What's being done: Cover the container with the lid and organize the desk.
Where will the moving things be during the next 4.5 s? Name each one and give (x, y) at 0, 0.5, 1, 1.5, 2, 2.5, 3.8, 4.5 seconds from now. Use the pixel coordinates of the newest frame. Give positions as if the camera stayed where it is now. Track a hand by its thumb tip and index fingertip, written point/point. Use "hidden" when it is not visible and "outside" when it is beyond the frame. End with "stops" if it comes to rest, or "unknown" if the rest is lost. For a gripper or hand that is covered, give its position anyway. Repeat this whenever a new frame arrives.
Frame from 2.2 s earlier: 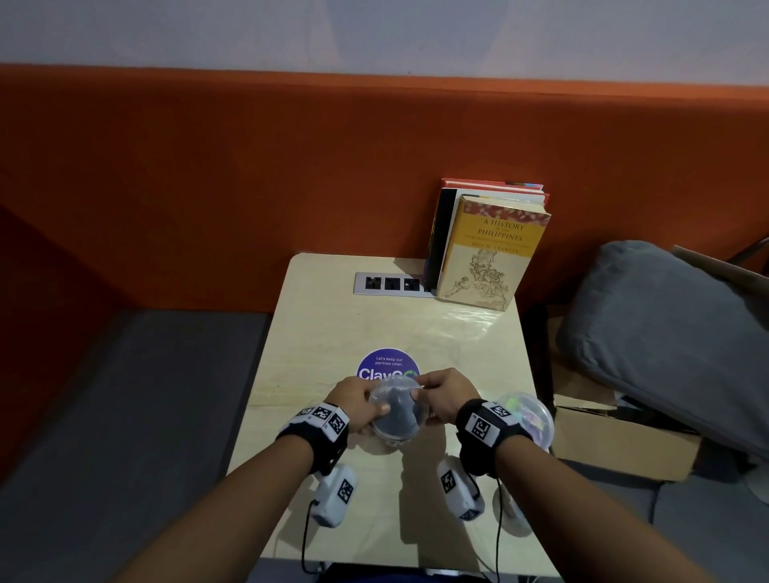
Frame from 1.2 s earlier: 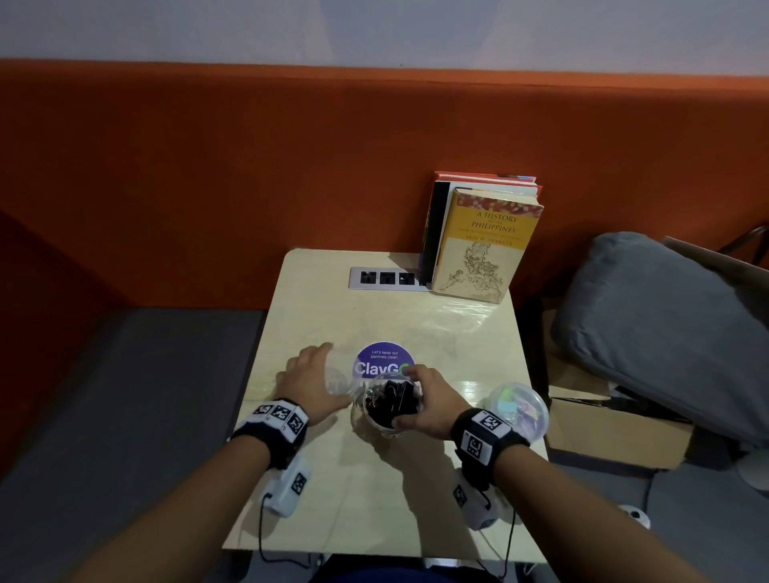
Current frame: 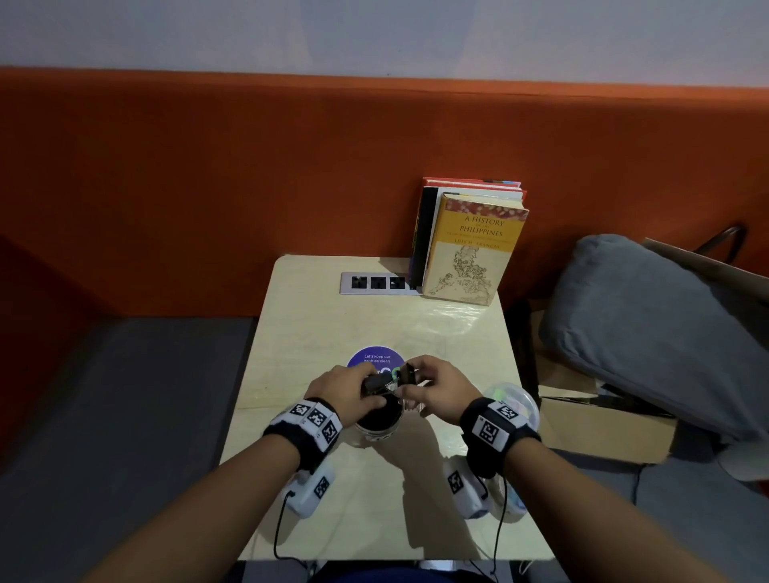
black binder clip: (376, 383) (335, 355) hidden hidden hidden hidden (317, 387) (317, 387)
black binder clip: (407, 375) (435, 364) (422, 389) (431, 388) hidden hidden hidden hidden
left hand: (383, 397)/(378, 375) (337, 365)/(331, 356) (338, 378)/(332, 366) (370, 384)/(363, 385) (350, 364)/(348, 375) (361, 360)/(358, 374) (376, 408)/(376, 403) (377, 419)/(379, 410)
right hand: (400, 393)/(402, 374) (426, 372)/(433, 356) (415, 392)/(428, 381) (377, 438)/(388, 372) (377, 411)/(384, 382) (389, 378)/(393, 375) (395, 400)/(392, 389) (387, 418)/(391, 407)

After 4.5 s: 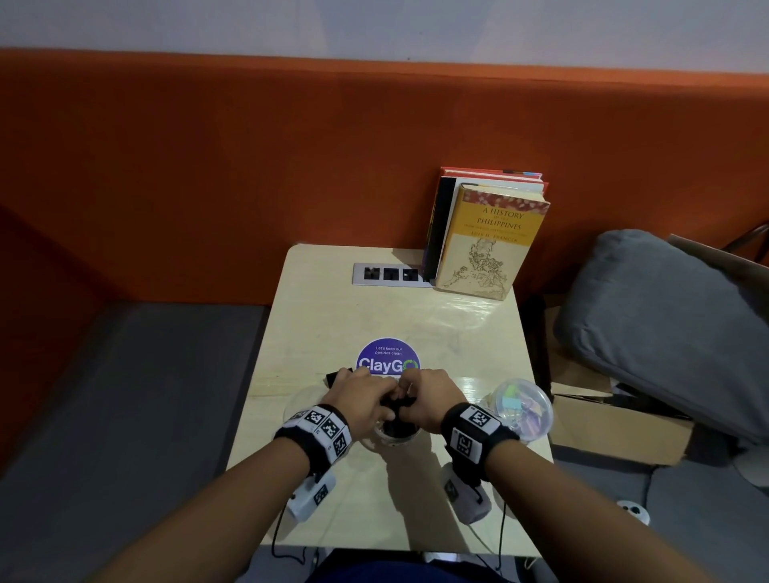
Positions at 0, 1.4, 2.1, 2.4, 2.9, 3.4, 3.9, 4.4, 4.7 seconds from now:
black binder clip: (332, 379) (345, 381) (345, 386) (339, 372) (344, 367) (349, 368) (344, 373) (361, 377) (365, 381)
black binder clip: hidden (434, 389) (436, 362) (400, 384) (395, 395) (391, 399) hidden hidden hidden
left hand: (388, 411)/(391, 401) (337, 385)/(352, 366) (326, 394)/(345, 378) (333, 381)/(338, 356) (345, 378)/(344, 351) (353, 378)/(349, 354) (349, 382)/(345, 358) (367, 389)/(367, 358) (366, 393)/(374, 364)
right hand: (399, 410)/(403, 399) (433, 388)/(425, 376) (421, 371)/(432, 358) (388, 396)/(399, 371) (381, 403)/(390, 395) (377, 402)/(390, 397) (395, 413)/(408, 401) (398, 409)/(420, 404) (409, 400)/(407, 395)

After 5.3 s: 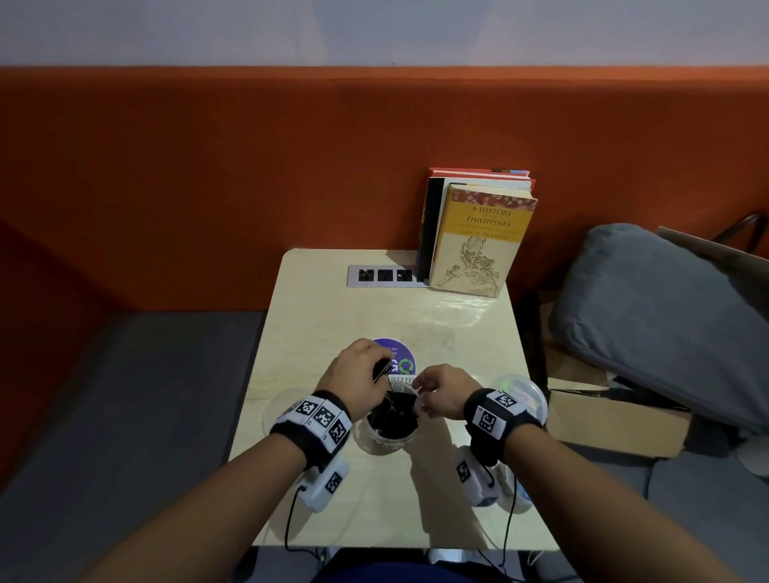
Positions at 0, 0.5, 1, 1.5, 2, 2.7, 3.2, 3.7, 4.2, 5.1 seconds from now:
black binder clip: (381, 369) (394, 380) (402, 409) (393, 399) (377, 390) (412, 402) (408, 395) (405, 389) (402, 387) hidden
left hand: (382, 374)/(390, 352) (400, 389)/(402, 371) (415, 422)/(410, 399) (406, 415)/(401, 383) (391, 405)/(373, 392) (405, 405)/(418, 389) (390, 398)/(408, 383) (390, 396)/(408, 371) (401, 411)/(424, 384) (385, 414)/(397, 384)
right hand: (427, 399)/(413, 392) (421, 407)/(413, 396) (420, 411)/(409, 400) (418, 400)/(413, 396) (428, 398)/(424, 389) (426, 393)/(425, 386) (425, 396)/(424, 385) (423, 394)/(420, 388) (421, 392)/(418, 381) (401, 407)/(409, 406)

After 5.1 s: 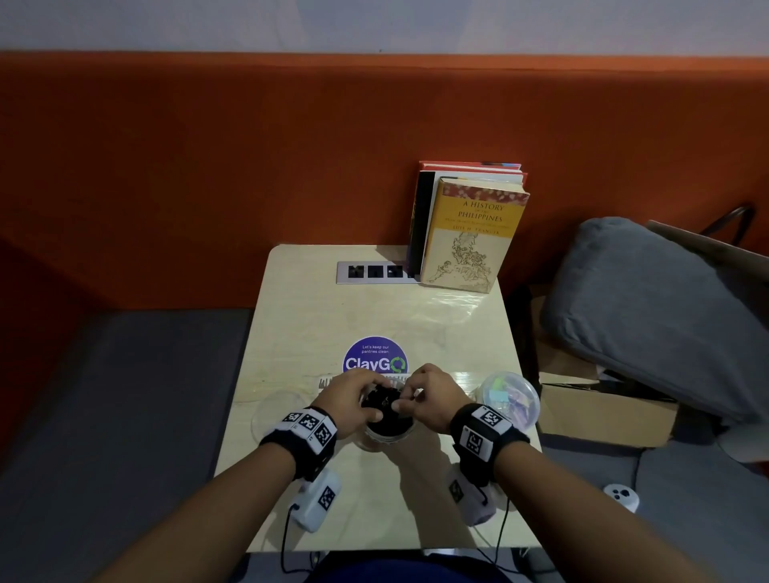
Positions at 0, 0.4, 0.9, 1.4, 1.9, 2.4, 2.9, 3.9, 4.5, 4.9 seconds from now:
translucent round plastic lid: (279, 416) (279, 416) (279, 416) (279, 416) (279, 416) (279, 416) (279, 416) (279, 416) (285, 417) (386, 401)
left hand: (378, 414)/(389, 384) (383, 419)/(386, 382) (387, 416)/(391, 376) (379, 409)/(380, 392) (377, 411)/(378, 393) (366, 414)/(375, 397) (359, 416)/(375, 396) (358, 406)/(363, 396) (305, 462)/(322, 390) (392, 439)/(395, 367)
right hand: (394, 407)/(402, 406) (402, 413)/(406, 401) (396, 416)/(402, 381) (403, 415)/(406, 391) (398, 423)/(402, 384) (393, 421)/(395, 384) (387, 405)/(394, 385) (366, 410)/(377, 403) (393, 451)/(393, 382) (395, 440)/(396, 382)

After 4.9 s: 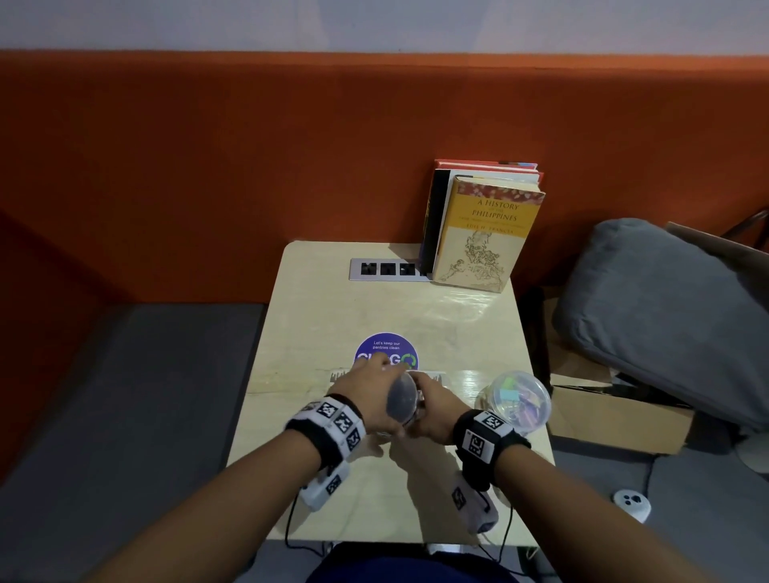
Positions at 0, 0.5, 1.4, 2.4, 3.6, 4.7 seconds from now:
clear round container of black binder clips: (400, 410) (390, 411) (391, 408) (384, 408) (423, 379) (501, 352)
translucent round plastic lid: (395, 396) (391, 399) (391, 396) (383, 398) (423, 369) (511, 339)
left hand: (400, 433)/(405, 363) (382, 403)/(385, 360) (370, 397)/(383, 387) (371, 399)/(385, 394) (408, 377)/(404, 381) (486, 332)/(484, 348)
right hand: (403, 435)/(405, 378) (403, 410)/(393, 381) (397, 412)/(405, 366) (388, 440)/(376, 367) (431, 404)/(429, 337) (522, 336)/(520, 318)

